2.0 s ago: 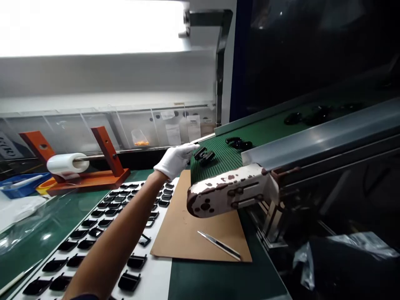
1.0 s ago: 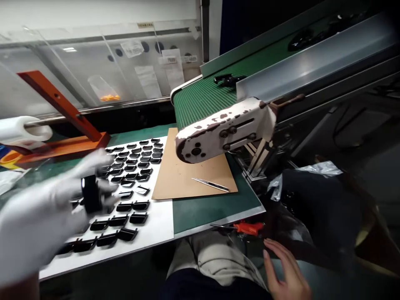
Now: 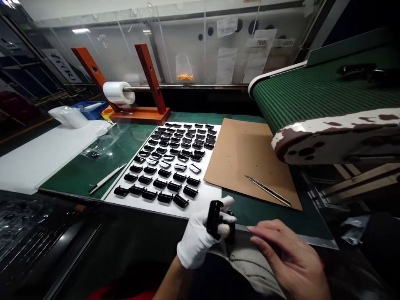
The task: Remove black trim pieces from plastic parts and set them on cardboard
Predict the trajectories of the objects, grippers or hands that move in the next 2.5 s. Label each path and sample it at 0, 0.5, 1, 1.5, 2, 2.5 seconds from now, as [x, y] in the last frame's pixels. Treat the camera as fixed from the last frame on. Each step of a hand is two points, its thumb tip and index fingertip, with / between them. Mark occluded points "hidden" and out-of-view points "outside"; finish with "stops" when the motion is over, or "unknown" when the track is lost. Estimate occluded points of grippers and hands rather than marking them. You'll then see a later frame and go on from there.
glossy black plastic trim piece: [214, 218] [262, 235] [279, 228] [279, 227] [306, 258] [296, 254]
glossy black plastic trim piece: [230, 229] [241, 236] [248, 229] [246, 232] [256, 245] [250, 242]
left hand: [234, 229]/[236, 220] [258, 244]/[258, 234] [256, 231]/[253, 208] [261, 261]/[248, 201] [269, 281]/[265, 209] [262, 268]/[265, 207]
right hand: [255, 238]/[250, 231] [269, 244]/[257, 231] [273, 236]/[271, 238] [277, 236]/[273, 238] [294, 251]/[284, 249] [279, 255]/[274, 241]

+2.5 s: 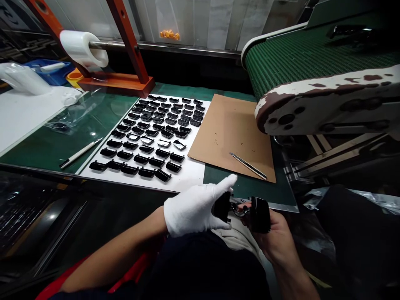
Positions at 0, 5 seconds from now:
glossy black plastic trim piece: [221, 208] [216, 152]

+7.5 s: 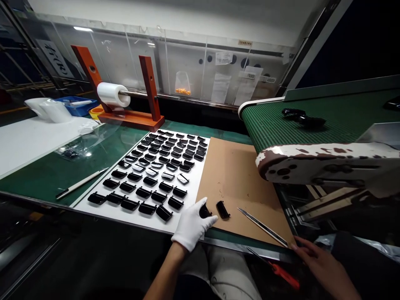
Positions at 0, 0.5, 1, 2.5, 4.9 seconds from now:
glossy black plastic trim piece: [205, 212] [202, 225] [210, 254] [237, 287] [209, 206]
slim metal utility knife: [263, 227] [255, 222] [258, 254] hidden [284, 292]
left hand: [214, 217]/[207, 198] [215, 237]/[205, 203] [231, 277]/[214, 217] outside/[234, 231] [229, 218]/[229, 194]
right hand: [295, 242]/[294, 240] [259, 223]/[256, 220] [259, 243]/[248, 244] outside/[247, 276] [270, 282]/[253, 288]

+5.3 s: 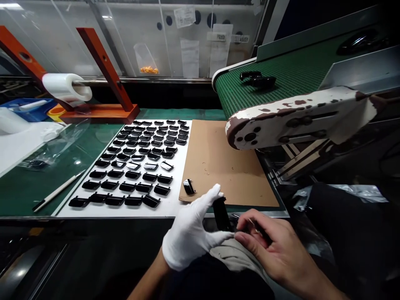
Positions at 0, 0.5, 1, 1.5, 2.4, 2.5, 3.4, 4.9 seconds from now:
glossy black plastic trim piece: [221, 214] [214, 227] [226, 249] [225, 248] [221, 237] [221, 236] [222, 242] [220, 236]
slim metal utility knife: [261, 232] [242, 253] hidden hidden [234, 223] [234, 223] hidden hidden
left hand: [230, 232]/[218, 185] [228, 238]/[216, 195] [243, 274]/[229, 204] [240, 272]/[230, 204] [237, 259]/[222, 200] [238, 260]/[222, 201] [236, 264]/[225, 204] [238, 259]/[221, 199]
right hand: [236, 235]/[241, 234] [232, 243]/[234, 254] outside/[233, 233] outside/[231, 229] [219, 282]/[233, 234] [219, 280]/[234, 236] [216, 290]/[232, 234] [214, 281]/[231, 238]

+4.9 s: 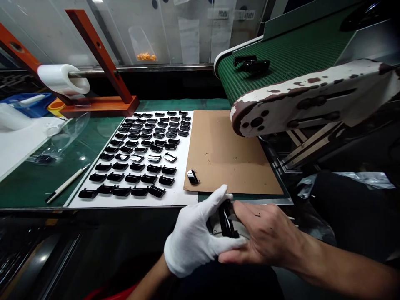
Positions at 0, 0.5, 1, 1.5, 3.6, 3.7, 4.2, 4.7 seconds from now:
glossy black plastic trim piece: [227, 219] [228, 221] [223, 209] [217, 180] [213, 176] stops
black molded plastic part with runner: [251, 65] [251, 65] [251, 65] [251, 65] [223, 241] [224, 244] [235, 237] [238, 231]
slim metal utility knife: hidden hidden [298, 212] [328, 229] [264, 180] stops
left hand: [244, 242]/[226, 186] [244, 241]/[228, 186] [232, 222]/[228, 180] [219, 188]/[221, 166] [213, 235]/[221, 227] [217, 239]/[224, 231] [223, 233]/[228, 222] [233, 242]/[231, 204]
right hand: [222, 260]/[236, 222] [224, 262]/[236, 221] [286, 200]/[277, 194] [305, 196]/[305, 193] unknown

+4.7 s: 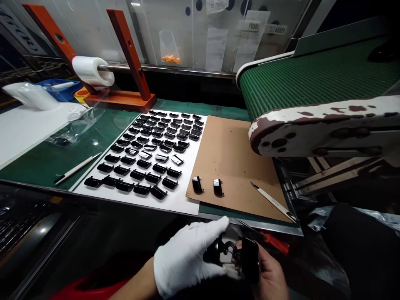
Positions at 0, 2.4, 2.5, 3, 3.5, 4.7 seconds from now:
black molded plastic part with runner: [239, 257] [244, 261] [246, 261] [264, 282] [319, 259] [240, 254]
glossy black plastic trim piece: [213, 252] [216, 266] [217, 264] [220, 249] [245, 198] [246, 199]
left hand: [234, 272]/[236, 226] [241, 295]/[228, 231] [238, 286]/[234, 237] [226, 260]/[235, 235] [248, 207]/[247, 191] [249, 276]/[257, 225]

